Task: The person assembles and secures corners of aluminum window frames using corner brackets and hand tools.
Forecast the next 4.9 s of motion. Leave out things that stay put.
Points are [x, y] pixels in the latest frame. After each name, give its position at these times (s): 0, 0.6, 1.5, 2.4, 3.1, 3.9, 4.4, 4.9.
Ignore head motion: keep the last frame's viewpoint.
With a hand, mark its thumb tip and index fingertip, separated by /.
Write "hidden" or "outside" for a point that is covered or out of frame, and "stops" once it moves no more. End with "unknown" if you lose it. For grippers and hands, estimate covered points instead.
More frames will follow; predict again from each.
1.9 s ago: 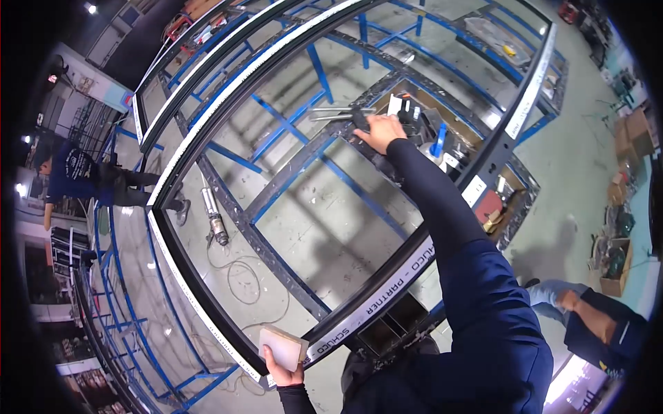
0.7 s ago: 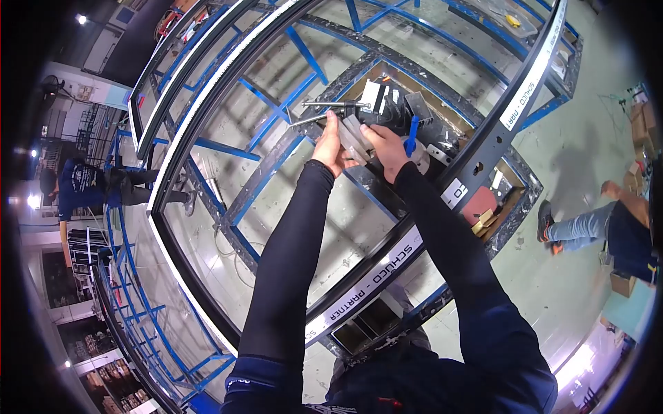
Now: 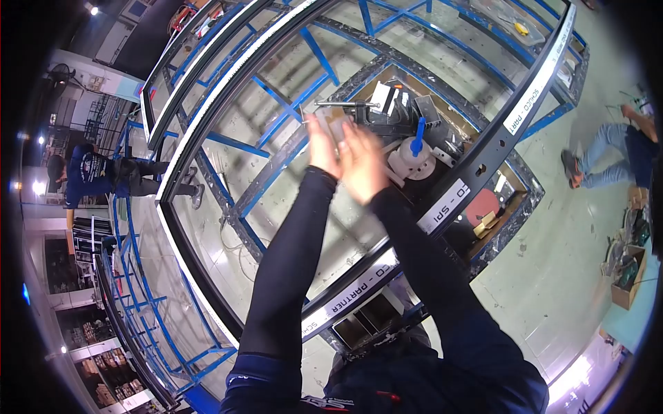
tan square pad: [338, 130] [349, 152] [355, 140] [341, 196] [296, 341] [250, 360] stops
whitish square pad: [327, 132] [333, 163] [326, 154] [300, 230] [255, 394] [261, 384] [297, 388] outside
left hand: [307, 113]/[338, 115] [309, 141]/[334, 139] [289, 129]/[324, 127] [257, 222]/[300, 203] [240, 389]/[249, 373] [261, 384]/[259, 376] [287, 376]/[298, 376] [312, 412]/[314, 407]
right hand: [349, 142]/[354, 126] [355, 151]/[364, 149] [360, 144]/[367, 134] [332, 204]/[342, 194] [281, 353]/[285, 343] [254, 374]/[239, 368] [265, 317]/[255, 306] [352, 117]/[367, 107]

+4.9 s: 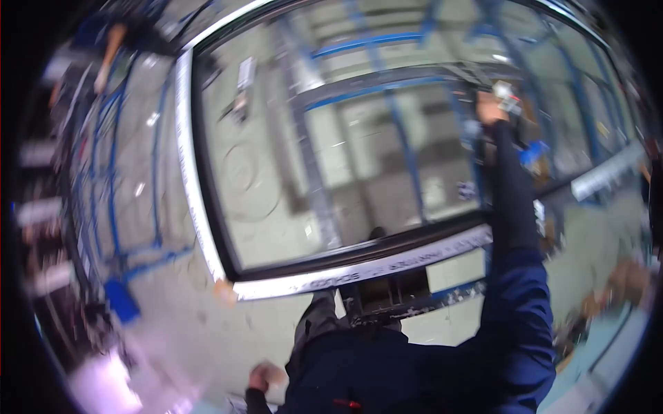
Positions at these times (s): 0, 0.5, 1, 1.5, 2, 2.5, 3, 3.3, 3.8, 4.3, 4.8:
black C-clamp with steel screw: [485, 91] [474, 186] [386, 390] [318, 379] [305, 342] [276, 303] [268, 288] stops
whitish square pad: [272, 374] [231, 324] hidden hidden hidden hidden hidden hidden hidden hidden hidden
left hand: [265, 366]/[268, 360] [223, 324]/[222, 324] [223, 274]/[234, 272] [221, 276]/[234, 273] [207, 277]/[231, 274] [219, 270]/[233, 268] stops
right hand: [486, 94]/[497, 96] [567, 74]/[573, 69] outside [243, 408]/[252, 398] [237, 371]/[239, 362] [222, 331]/[225, 324] [208, 316]/[209, 308] [207, 310]/[208, 300] stops

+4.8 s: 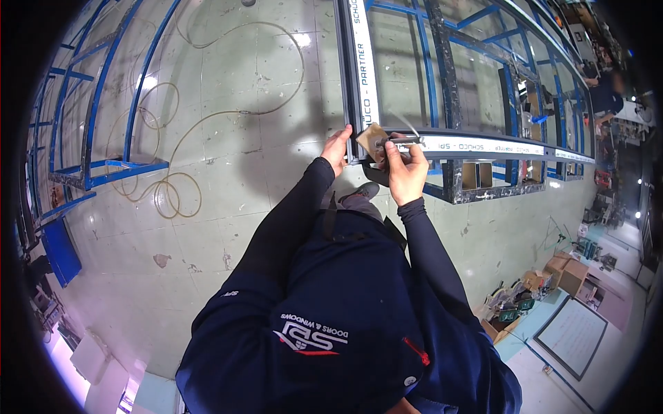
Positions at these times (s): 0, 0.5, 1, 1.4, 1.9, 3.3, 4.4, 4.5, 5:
left hand: [348, 126]/[357, 132] [347, 126]/[357, 131] [348, 126]/[356, 133] [349, 126]/[357, 133] [339, 135]/[339, 138] [391, 190]/[385, 168] [397, 194]/[385, 166] [400, 186]/[388, 165] [400, 184]/[391, 167]
right hand: [387, 146]/[393, 137] [386, 146]/[394, 137] [384, 149]/[391, 139] [385, 147]/[389, 136] [385, 146]/[386, 138] [440, 134]/[412, 133] [400, 172]/[411, 138] [402, 165]/[410, 135] [391, 161]/[393, 158]

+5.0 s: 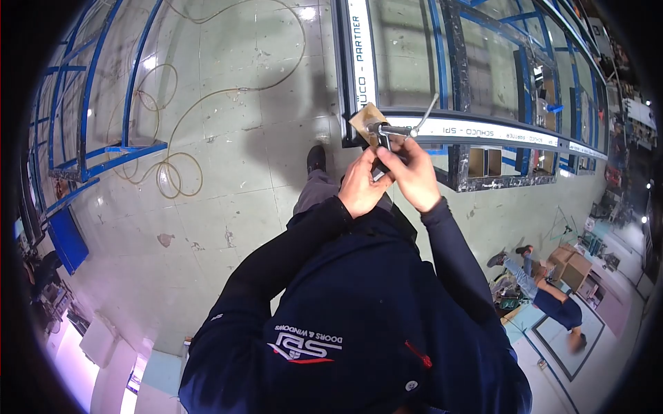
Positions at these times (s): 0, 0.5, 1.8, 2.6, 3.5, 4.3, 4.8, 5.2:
left hand: [395, 174]/[386, 154] [322, 121]/[327, 127] [340, 118]/[340, 119] [392, 140]/[391, 122] [394, 176]/[384, 154] [394, 176]/[386, 155] [391, 177]/[388, 154] [391, 177]/[383, 160]
right hand: [384, 149]/[387, 145] [378, 138]/[383, 152] [376, 144]/[386, 156] [378, 143]/[380, 147] [382, 145]/[390, 146] [404, 119]/[382, 128] [405, 181]/[386, 133] [366, 155]/[395, 135]

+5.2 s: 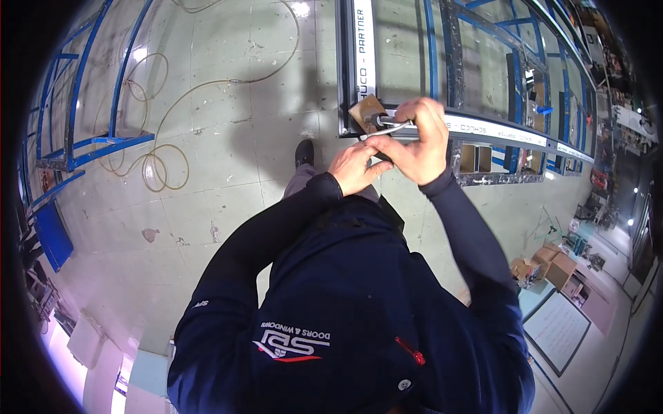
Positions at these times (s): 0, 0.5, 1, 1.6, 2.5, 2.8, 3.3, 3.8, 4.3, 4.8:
small metal pin: hidden [430, 181] [425, 181] [413, 184] [411, 179] [415, 184] [414, 184] [411, 190] [405, 183] [413, 187]
left hand: [390, 167]/[381, 150] [335, 136]/[329, 126] [329, 136]/[325, 124] [342, 148]/[352, 128] [350, 138]/[340, 135] [345, 142]/[332, 137] [307, 120]/[333, 131] [326, 128]/[341, 137] [345, 137]/[342, 135] [344, 137]/[336, 137]
right hand: [373, 141]/[402, 122] [421, 179]/[435, 173] [417, 177]/[428, 171] [402, 181]/[411, 174] [399, 178]/[409, 171] [404, 181]/[412, 175] [403, 182]/[411, 174] [401, 186]/[410, 180] [397, 181]/[402, 176] [409, 184]/[414, 183]

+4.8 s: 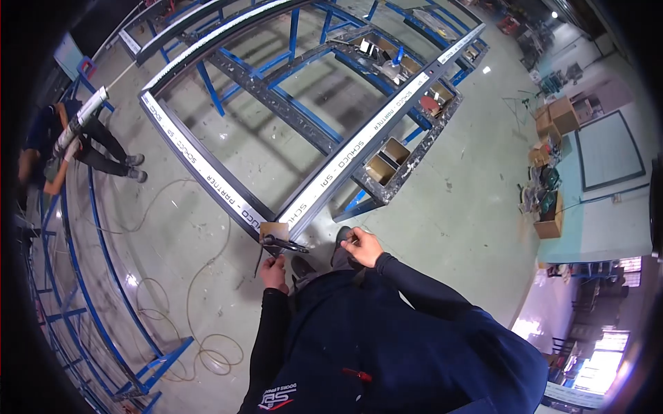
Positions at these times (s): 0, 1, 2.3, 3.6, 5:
left hand: [282, 255]/[278, 258] [284, 339]/[288, 344] [275, 307]/[278, 311] [285, 299]/[285, 297] [161, 328]/[166, 326]

